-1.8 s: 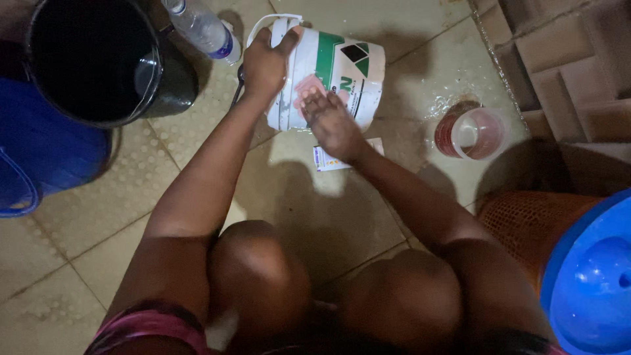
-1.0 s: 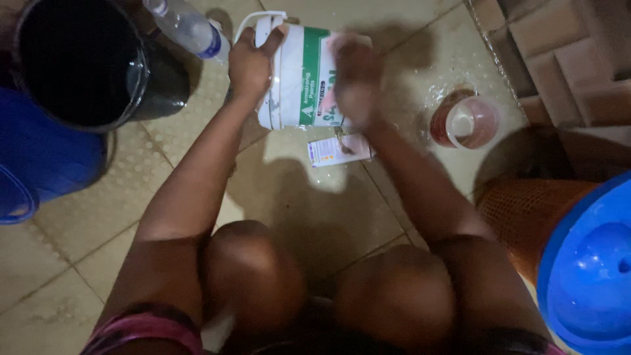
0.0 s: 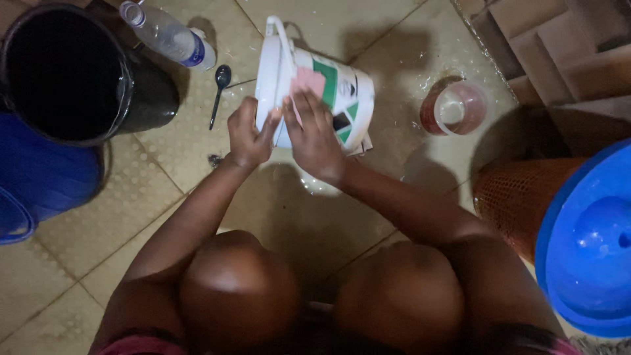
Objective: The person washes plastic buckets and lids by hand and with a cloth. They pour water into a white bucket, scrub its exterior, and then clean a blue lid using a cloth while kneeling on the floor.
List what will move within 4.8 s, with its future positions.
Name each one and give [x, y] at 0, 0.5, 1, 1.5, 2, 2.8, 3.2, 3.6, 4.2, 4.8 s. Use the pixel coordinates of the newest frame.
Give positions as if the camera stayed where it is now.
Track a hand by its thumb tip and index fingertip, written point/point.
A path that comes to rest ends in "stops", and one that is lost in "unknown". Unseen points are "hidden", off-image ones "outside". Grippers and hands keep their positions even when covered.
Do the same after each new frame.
white lidded paint bucket with green label: [315, 97] [320, 121] [308, 114] [288, 116] [320, 141] stops
small pink cloth: [309, 83] [358, 96] [374, 95] [394, 115] [394, 147] [588, 231] outside [592, 243] [493, 211] [505, 67]
round blue plastic lid: [603, 239] [603, 239] [603, 239] [603, 239] [603, 239] [613, 232] [596, 223] [601, 211] [328, 32] [340, 25]
green detergent packet: hidden hidden outside outside outside outside outside [582, 197] [470, 176] [421, 234]
left hand: [277, 110]/[261, 112] [315, 149]/[302, 104] [316, 171]/[322, 166] [330, 171]/[321, 150] [514, 81]/[494, 78] [551, 204]/[552, 176] [540, 197]/[542, 169] [562, 174]/[565, 149] [279, 82]/[258, 53] [277, 92]/[265, 59]
right hand: [302, 117]/[293, 101] [360, 82]/[358, 86] [375, 91]/[368, 91] [407, 87]/[403, 88] [394, 145]/[389, 145] outside outside [558, 188]/[561, 199] [503, 200]/[514, 207] [487, 73]/[479, 54]

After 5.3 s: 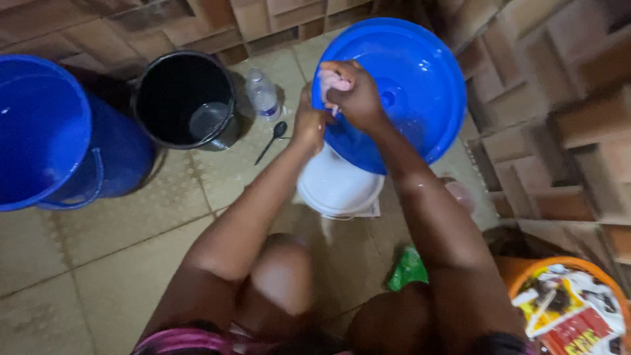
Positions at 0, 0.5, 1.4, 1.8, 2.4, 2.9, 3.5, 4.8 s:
small pink cloth: [333, 84] [352, 64] [366, 57] [352, 78] [362, 63] [396, 53] [455, 101] [353, 147]
round blue plastic lid: [390, 97] [401, 99] [418, 109] [420, 109] [419, 110] [418, 117] [404, 107] [405, 94]
left hand: [330, 114]/[319, 79] [348, 106]/[347, 76] [357, 119]/[357, 92] [358, 120]/[356, 92] [359, 123]/[358, 93] [358, 127]/[358, 92] [346, 115]/[343, 80] [321, 83]/[334, 85]
right hand: [330, 88]/[326, 63] [350, 73]/[350, 56] [368, 60]/[369, 61] [358, 73]/[363, 71] [359, 78]/[361, 69] [413, 40]/[417, 45] [481, 70]/[475, 79] [356, 160]/[356, 146]

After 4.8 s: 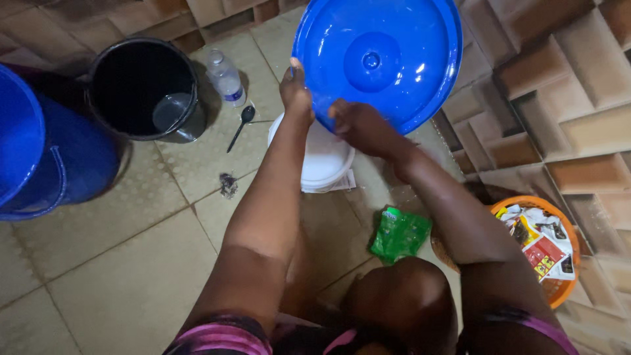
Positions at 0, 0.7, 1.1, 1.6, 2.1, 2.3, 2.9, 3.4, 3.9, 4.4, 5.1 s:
small pink cloth: [333, 116] [394, 143] [398, 141] [399, 35] [374, 19] [397, 57] [295, 54] [304, 81] [348, 49] [352, 52] [347, 70]
round blue plastic lid: [376, 59] [379, 82] [367, 88] [386, 109] [366, 69] [361, 67] [357, 54] [342, 48] [340, 58] [341, 58] [339, 68]
left hand: [292, 57]/[304, 59] [309, 48]/[316, 64] [306, 49]/[309, 70] [339, 71]/[336, 79] [318, 82]/[307, 64] [310, 73]/[300, 56] [296, 53]/[297, 59] [282, 60]/[279, 62] [287, 79]/[290, 66] [286, 78]/[289, 65] [288, 80]/[294, 69]
right hand: [337, 129]/[336, 115] [399, 156]/[388, 146] [405, 150]/[397, 146] [394, 61]/[386, 56] [374, 33]/[366, 30] [392, 63]/[396, 63] [301, 57]/[299, 37] [311, 94]/[297, 86] [339, 45]/[342, 37] [348, 49]/[350, 43] [348, 75]/[344, 72]

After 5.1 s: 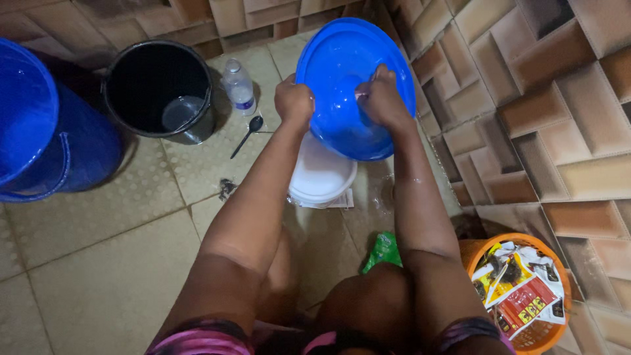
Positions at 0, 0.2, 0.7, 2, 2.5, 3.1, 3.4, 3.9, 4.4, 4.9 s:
small pink cloth: [362, 93] [371, 83] [364, 75] [364, 180] [304, 161] [322, 168] [338, 161] [321, 201] [331, 200] [345, 199]
round blue plastic lid: [355, 90] [362, 83] [361, 74] [357, 181] [303, 164] [322, 182] [333, 184] [325, 197] [329, 197] [339, 210]
left hand: [305, 94]/[312, 85] [306, 95]/[310, 79] [305, 89]/[306, 69] [290, 230]/[291, 217] [245, 223]/[244, 219] [261, 235]/[254, 224] [263, 239]/[266, 233] [259, 239]/[261, 211] [259, 242]/[264, 212] [272, 253]/[272, 235]
right hand: [363, 97]/[359, 94] [368, 90]/[368, 82] [365, 90]/[360, 78] [359, 199]/[353, 191] [302, 161]/[302, 147] [319, 178]/[316, 159] [328, 179]/[328, 163] [325, 222]/[328, 218] [333, 222]/[328, 217] [349, 224]/[343, 216]

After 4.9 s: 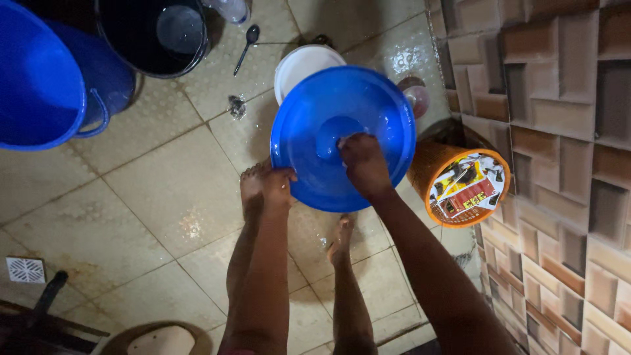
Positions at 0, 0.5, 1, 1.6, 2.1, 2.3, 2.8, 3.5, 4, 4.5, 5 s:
small pink cloth: [343, 144] [361, 150] [314, 99] [286, 126] [355, 67] [287, 86] [290, 100] [295, 119] [307, 121] [320, 35] [336, 12]
round blue plastic lid: [342, 139] [332, 137] [341, 138] [350, 152] [337, 127] [344, 119] [324, 116] [313, 91] [272, 69] [292, 62] outside
left hand: [289, 174]/[288, 160] [278, 173]/[276, 158] [286, 178]/[281, 151] [291, 176]/[287, 150] [284, 169]/[279, 143] [281, 160]/[280, 141] [267, 168]/[268, 150] [256, 146]/[257, 132] [245, 137]/[230, 117] [250, 135]/[245, 115] [244, 69]/[230, 41]
right hand: [346, 163]/[341, 158] [358, 149]/[360, 144] [303, 109]/[310, 94] [284, 147]/[275, 134] [357, 71]/[371, 48] [285, 96]/[295, 79] [349, 156]/[348, 153] [252, 143]/[245, 112] [314, 128]/[302, 128] [278, 52]/[263, 40] [272, 43]/outside

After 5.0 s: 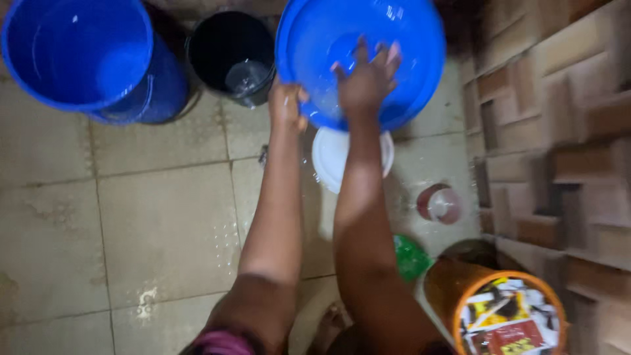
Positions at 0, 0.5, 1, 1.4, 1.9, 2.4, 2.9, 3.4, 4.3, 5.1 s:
small pink cloth: [392, 55] [293, 110] [342, 108] [341, 171] [333, 121] [345, 137] [356, 152] [312, 119] hidden [410, 129]
round blue plastic lid: [360, 51] [351, 110] [338, 135] [337, 116] [351, 137] [332, 107] [333, 111] [349, 145] [352, 102] [344, 119]
left hand: [298, 88]/[295, 65] [286, 80]/[298, 87] [284, 107]/[289, 103] [275, 97]/[285, 101] [292, 108]/[296, 111] [271, 98]/[283, 104] [265, 91]/[278, 89] [296, 108]/[304, 111] [288, 106]/[309, 114] [285, 98]/[292, 103]
right hand: [333, 64]/[361, 34] [298, 119]/[294, 107] [344, 105]/[346, 100] [338, 173]/[342, 161] [335, 117]/[335, 111] [282, 129]/[282, 114] [368, 149]/[362, 147] [310, 128]/[315, 113] [382, 111]/[379, 95] [415, 116]/[417, 121]

